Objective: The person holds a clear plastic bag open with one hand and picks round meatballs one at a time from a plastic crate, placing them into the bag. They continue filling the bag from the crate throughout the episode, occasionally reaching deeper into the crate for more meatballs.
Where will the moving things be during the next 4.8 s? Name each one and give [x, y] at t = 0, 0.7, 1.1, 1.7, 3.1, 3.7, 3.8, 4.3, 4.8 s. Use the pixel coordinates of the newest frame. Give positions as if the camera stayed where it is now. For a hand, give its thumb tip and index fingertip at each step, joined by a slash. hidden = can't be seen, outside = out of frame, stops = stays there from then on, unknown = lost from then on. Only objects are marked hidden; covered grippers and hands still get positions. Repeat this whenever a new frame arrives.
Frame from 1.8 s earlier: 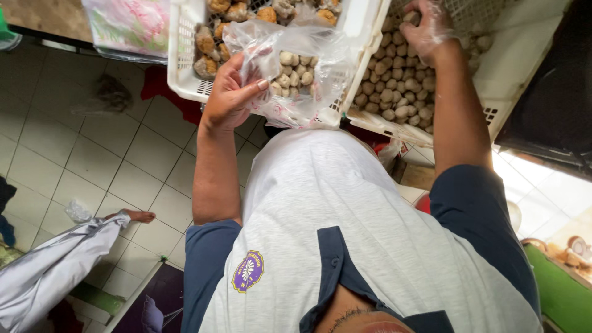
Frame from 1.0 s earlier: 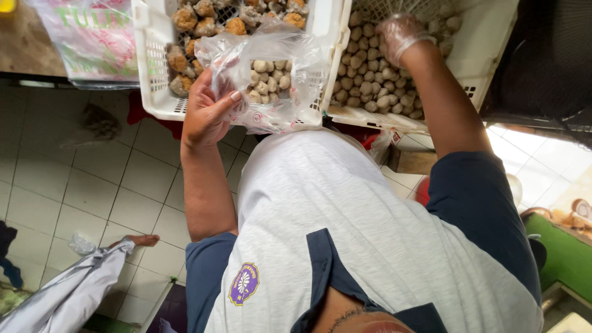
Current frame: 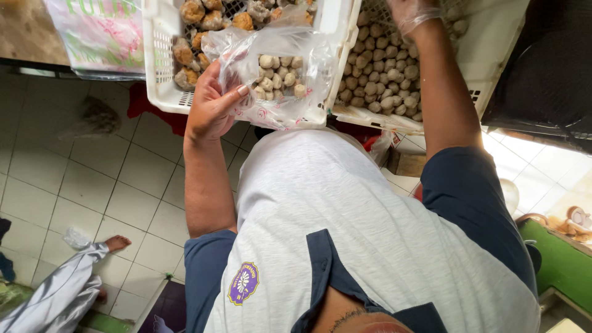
clear plastic bag with red print: [275, 74] [271, 74] [262, 70] [277, 66] [266, 77] stops
round grey meatball: hidden hidden hidden hidden hidden [368, 66] [316, 83] hidden hidden
right hand: [373, 9]/outside [364, 61]/[356, 65] [288, 77]/[284, 66] outside [354, 58]/[356, 54] [366, 71]/[366, 52] [323, 98]/[316, 78] [385, 29]/[391, 20] [362, 45]/[373, 25]

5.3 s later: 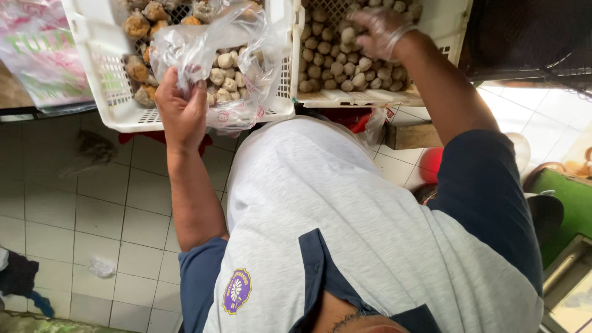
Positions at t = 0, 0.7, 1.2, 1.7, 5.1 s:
clear plastic bag with red print: [220, 69] [225, 70] [219, 71] [223, 77] [209, 45]
left hand: [203, 81]/[200, 71] [197, 86]/[189, 63] [195, 85]/[186, 57] [200, 77]/[193, 48] unknown
right hand: [357, 42]/[347, 12] [363, 31]/[369, 28] [368, 68]/[360, 47] [277, 96]/[271, 90] [363, 22]/[358, 10]

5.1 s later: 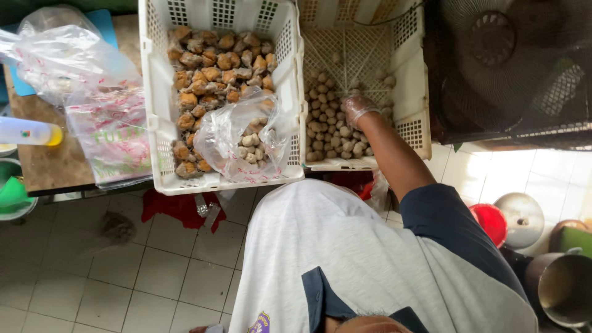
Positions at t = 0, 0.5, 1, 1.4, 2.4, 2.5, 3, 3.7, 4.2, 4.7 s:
right hand: [352, 116]/[346, 108] [350, 110]/[342, 102] [344, 105]/[341, 101] [307, 100]/[308, 86] [322, 66]/[322, 62] [314, 79]/[313, 75] [276, 164]/[271, 156] [324, 113]/[321, 96] [290, 88]/[286, 81] [322, 85]/[315, 76]

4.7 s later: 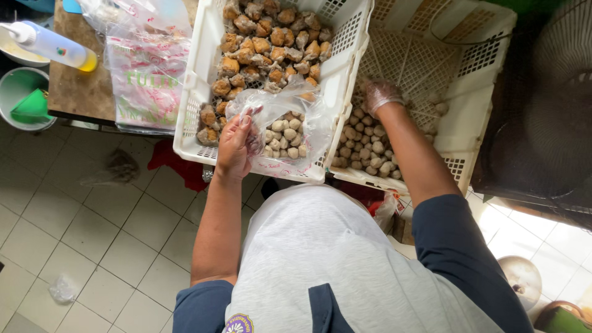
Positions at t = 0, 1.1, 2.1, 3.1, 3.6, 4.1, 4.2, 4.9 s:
right hand: [370, 92]/[367, 80] [369, 96]/[370, 88] [390, 92]/[392, 85] [400, 127]/[394, 115] [326, 125]/[319, 117] [378, 119]/[373, 108] [375, 117]/[375, 110] [371, 95]/[370, 85]

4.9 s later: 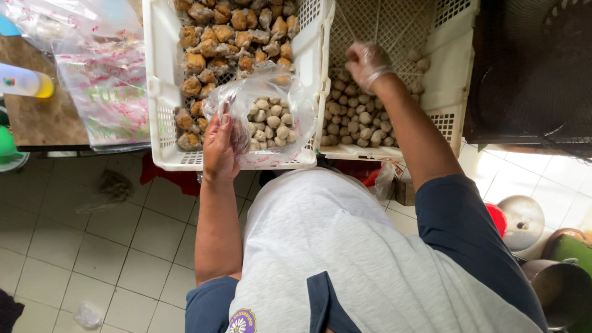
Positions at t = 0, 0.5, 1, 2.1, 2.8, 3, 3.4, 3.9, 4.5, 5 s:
left hand: [228, 116]/[233, 98] [230, 114]/[238, 99] [227, 117]/[233, 97] [249, 130]/[236, 97] [255, 131]/[243, 96] [252, 131]/[240, 97] stops
right hand: [349, 63]/[346, 52] [333, 90]/[332, 82] [384, 56]/[388, 41] [390, 52]/[391, 40] [292, 126]/[285, 117] [304, 79]/[299, 71] [367, 90]/[361, 79] [330, 88]/[328, 88] [385, 88]/[377, 68] [308, 100]/[303, 81]

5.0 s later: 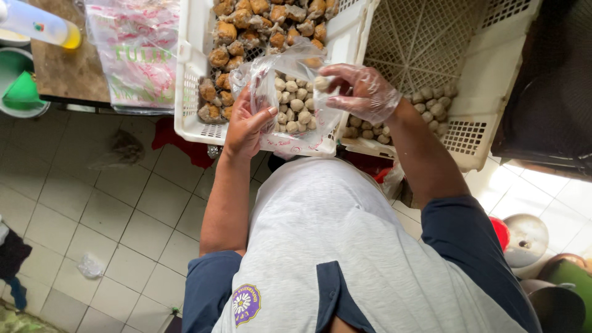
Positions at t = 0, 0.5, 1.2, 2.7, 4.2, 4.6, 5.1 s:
right hand: [338, 87]/[336, 67] [386, 85]/[379, 73] [374, 55]/[378, 45] [380, 70]/[370, 59] [349, 75]/[359, 46] [348, 73]/[355, 64] [366, 57]/[372, 45]

